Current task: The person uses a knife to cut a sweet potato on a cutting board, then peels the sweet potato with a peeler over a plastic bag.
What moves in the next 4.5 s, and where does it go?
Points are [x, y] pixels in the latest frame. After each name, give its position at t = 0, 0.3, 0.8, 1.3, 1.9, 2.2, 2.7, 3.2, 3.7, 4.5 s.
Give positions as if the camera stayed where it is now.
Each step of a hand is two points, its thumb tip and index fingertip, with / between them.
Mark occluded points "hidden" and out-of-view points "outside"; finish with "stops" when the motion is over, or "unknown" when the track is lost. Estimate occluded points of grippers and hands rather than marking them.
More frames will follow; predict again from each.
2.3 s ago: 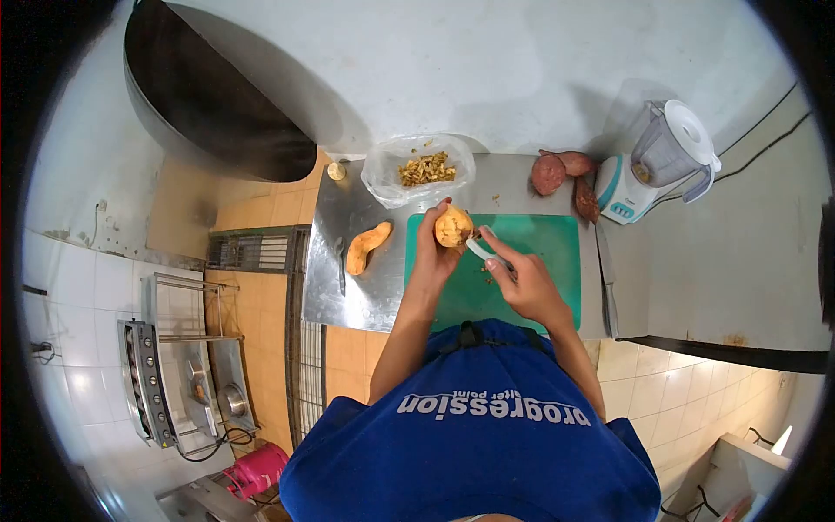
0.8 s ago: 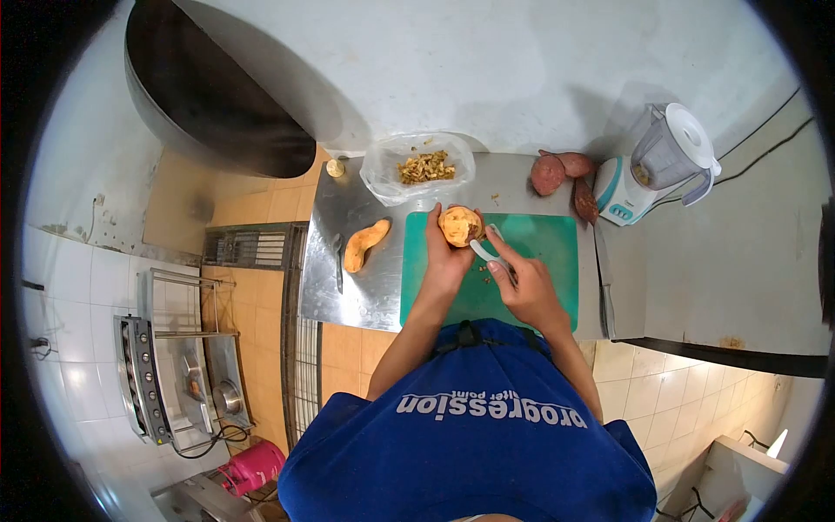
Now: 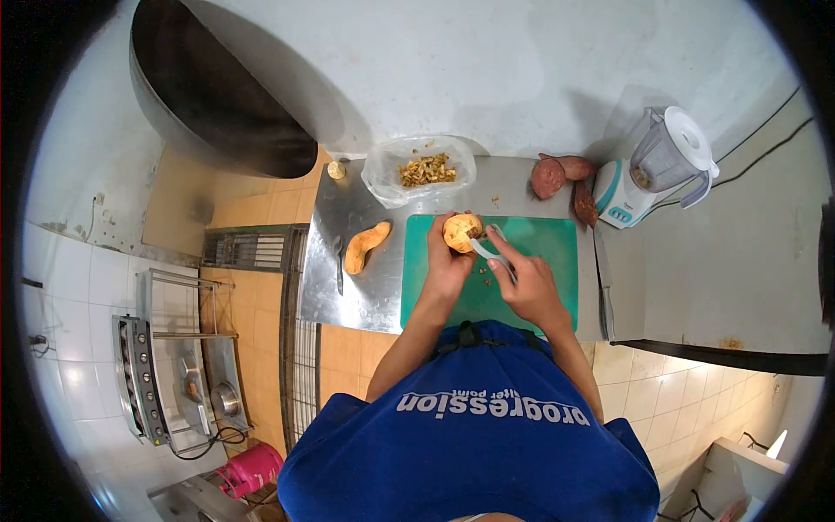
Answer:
thick peeled sweet potato: [462, 232] [446, 217] [463, 231] [446, 219] [481, 249] [482, 251] [475, 244] [473, 243] [473, 239] [476, 237]
white Y-shaped peeler: [491, 251] [496, 258] [489, 252] [487, 241] [501, 241] [508, 251] [491, 253] [490, 250] [490, 273] [499, 252]
left hand: [446, 209]/[454, 210] [427, 198]/[435, 197] [453, 214]/[460, 209] [460, 220]/[443, 199] [463, 235]/[465, 230] [484, 256]/[488, 233] [475, 258]/[476, 228] [473, 255]/[475, 226] [473, 253]/[471, 226] [473, 251]/[468, 223]
right hand: [492, 261]/[492, 228] [494, 269]/[492, 234] [491, 261]/[488, 226] [489, 249]/[488, 215] [502, 244]/[500, 228] [507, 255]/[506, 242] [491, 263]/[486, 246] [493, 255]/[489, 238] [494, 277]/[487, 259] [501, 257]/[496, 238]

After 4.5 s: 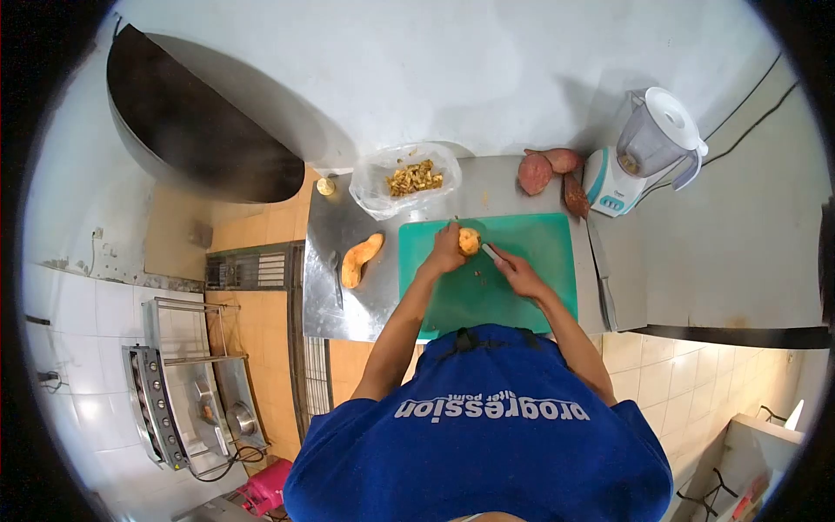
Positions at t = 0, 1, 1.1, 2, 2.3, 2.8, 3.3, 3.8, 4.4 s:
thick peeled sweet potato: [468, 240] [466, 242] [466, 243] [466, 242] [445, 234] [445, 240] [446, 248] [432, 250] [446, 252]
white Y-shaped peeler: [492, 253] [488, 254] [488, 254] [491, 248] [511, 254] [502, 251] [487, 255] [500, 257] [485, 258]
left hand: [467, 254]/[459, 227] [461, 256]/[464, 231] [461, 256]/[464, 231] [480, 267]/[474, 224] [463, 251]/[453, 212] [455, 257]/[451, 219] [458, 270]/[456, 233] [454, 271]/[445, 237] [463, 274]/[456, 246]
right hand: [494, 258]/[488, 240] [489, 256]/[484, 239] [489, 258]/[484, 241] [495, 261]/[487, 225] [509, 266]/[501, 234] [505, 266]/[491, 232] [494, 269]/[475, 239] [502, 269]/[485, 244] [489, 274]/[469, 246]

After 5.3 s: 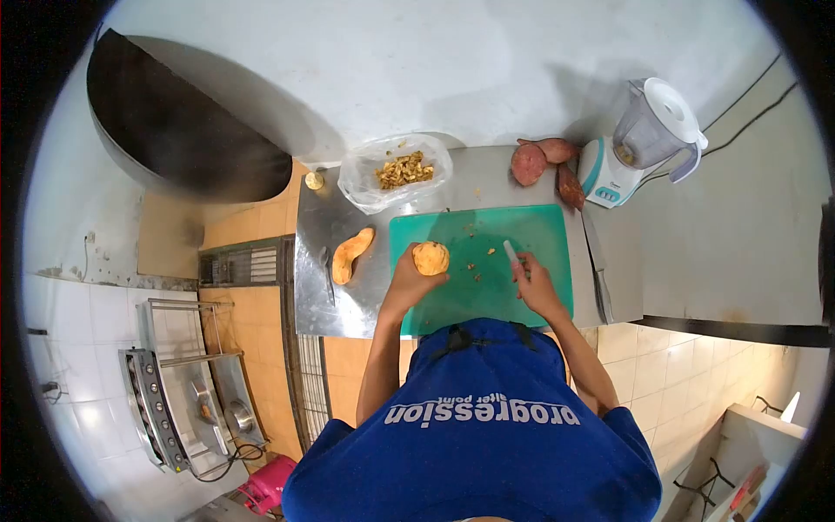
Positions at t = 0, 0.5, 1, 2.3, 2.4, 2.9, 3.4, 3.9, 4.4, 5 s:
thick peeled sweet potato: [431, 258] [434, 263] [432, 265] [419, 229] [409, 232] stops
white Y-shaped peeler: [513, 256] [497, 247] [441, 191] [432, 185] [436, 184] [471, 231] [464, 234] [438, 169] [456, 140] [551, 247]
clear plastic bag of peels: [398, 172] [398, 172] [398, 172] [398, 172] [398, 172] [398, 172] [398, 172] [397, 176] [403, 174] [456, 265]
left hand: [449, 274]/[436, 246] [447, 276]/[430, 252] [438, 284]/[422, 250] [428, 240]/[412, 209] [425, 226]/[408, 196] [458, 217]/[464, 217] [435, 205]/[453, 211] [393, 162]/[390, 162] [371, 170]/[357, 166] [413, 244]/[423, 235]
right hand: [514, 261]/[513, 258] [507, 239]/[493, 239] [443, 200]/[437, 170] [440, 192]/[433, 174] [439, 194]/[436, 189] [469, 238]/[464, 238] [468, 237]/[463, 248] [436, 176]/[444, 179] [434, 160]/[443, 156] [524, 250]/[530, 240]

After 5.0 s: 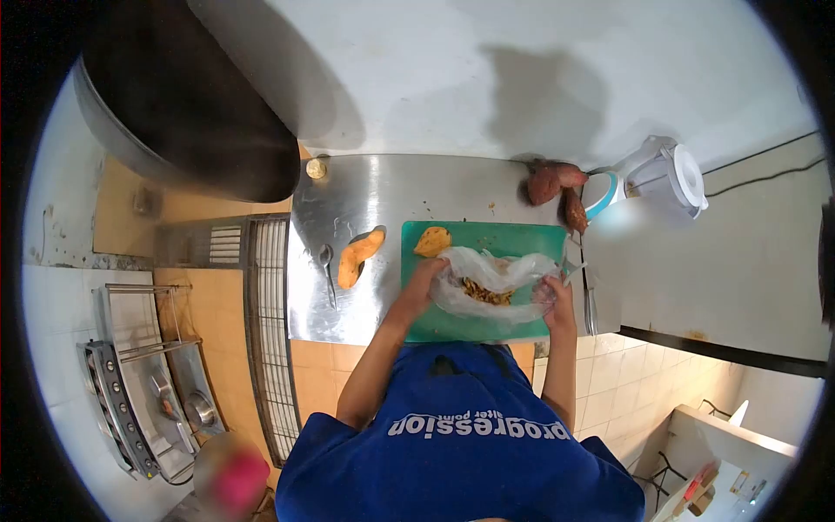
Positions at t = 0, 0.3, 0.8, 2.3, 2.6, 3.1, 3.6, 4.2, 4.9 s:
thick peeled sweet potato: [432, 241] [432, 241] [432, 241] [470, 271] [463, 278] [466, 275] [480, 274] [465, 280] [447, 263]
white Y-shaped peeler: [568, 273] [557, 282] [558, 282] [582, 280] [538, 280] [548, 256] [526, 290] [505, 286] [495, 285]
clear plastic bag of peels: [489, 286] [488, 284] [503, 284] [524, 301] [499, 290] [499, 283] stops
left hand: [446, 260]/[452, 249] [428, 252]/[441, 247] [457, 283]/[457, 252] [486, 279]/[476, 248] [469, 278]/[467, 261] [482, 286]/[463, 250] [480, 278]/[474, 251] [465, 259]/[452, 247] [440, 242]/[436, 237]
right hand: [545, 274]/[547, 263] [547, 278]/[541, 275] [542, 283]/[540, 273] [564, 280]/[577, 273] [519, 279]/[529, 267] [536, 267]/[540, 257] [510, 304]/[532, 284] [500, 297]/[503, 257] [495, 297]/[489, 267]

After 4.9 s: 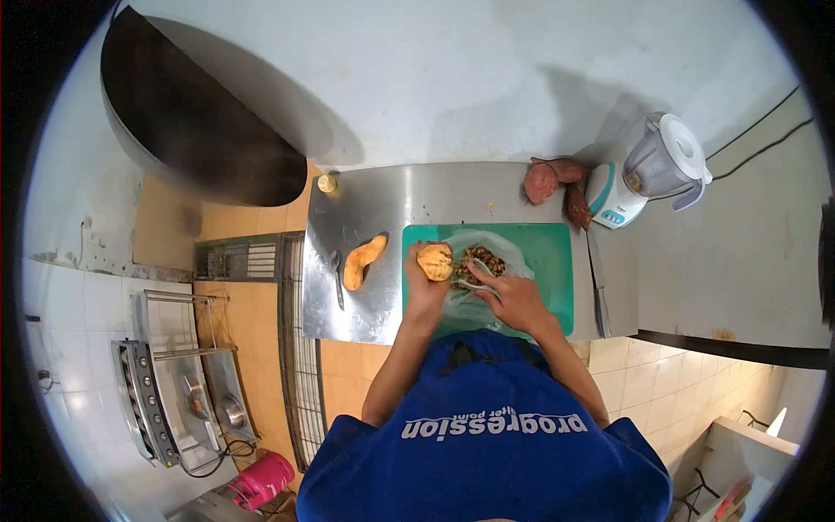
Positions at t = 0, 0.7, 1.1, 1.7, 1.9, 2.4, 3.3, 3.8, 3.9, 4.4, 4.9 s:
thick peeled sweet potato: [436, 261] [441, 261] [438, 260] [428, 255] [437, 256] [428, 254] [435, 242] [427, 252] [435, 253] [427, 259] [431, 259]
white Y-shaped peeler: [478, 278] [468, 273] [467, 274] [471, 273] [467, 273] [478, 273] [481, 259] [479, 269] [462, 268] [479, 278] [460, 272]
left hand: [426, 240]/[425, 236] [421, 228]/[418, 236] [418, 229]/[414, 235] [410, 226]/[411, 236] [418, 225]/[418, 235] [406, 226]/[410, 233] [408, 225]/[420, 226] [416, 230]/[424, 228] [426, 232]/[432, 230] [416, 234]/[424, 232] [420, 235]/[426, 238]
right hand: [478, 290]/[471, 260] [471, 282]/[463, 249] [470, 283]/[462, 251] [471, 285]/[465, 254] [470, 284]/[463, 253] [472, 286]/[465, 255] [481, 269]/[475, 236] [474, 285]/[463, 256] [469, 285]/[458, 254] [473, 289]/[462, 260] [464, 289]/[451, 259]

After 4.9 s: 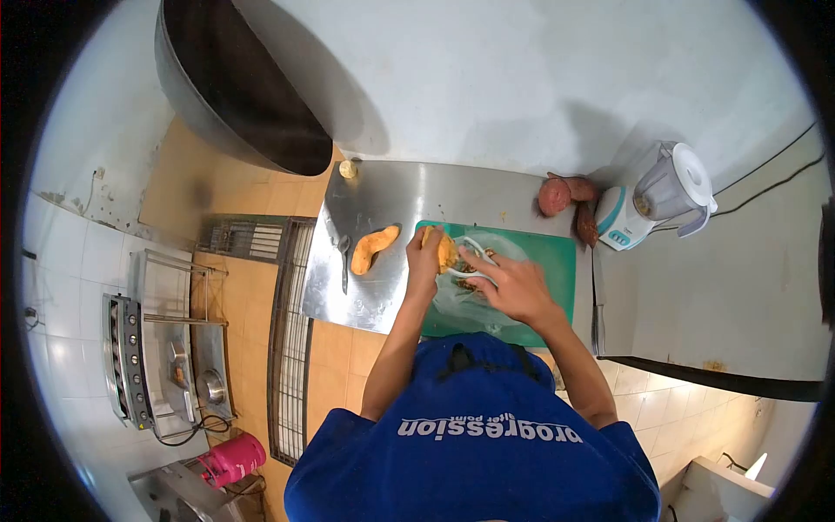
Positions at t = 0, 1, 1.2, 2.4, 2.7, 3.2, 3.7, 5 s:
thick peeled sweet potato: [444, 249] [435, 244] [442, 247] [444, 251] [444, 249] [445, 246] [430, 239] [428, 248]
left hand: [437, 225]/[441, 229] [427, 216]/[434, 222] [435, 221]/[441, 229] [437, 224]/[438, 229] [436, 224]/[436, 227] [428, 218]/[438, 212] [411, 215]/[418, 206] [405, 224]/[409, 223]

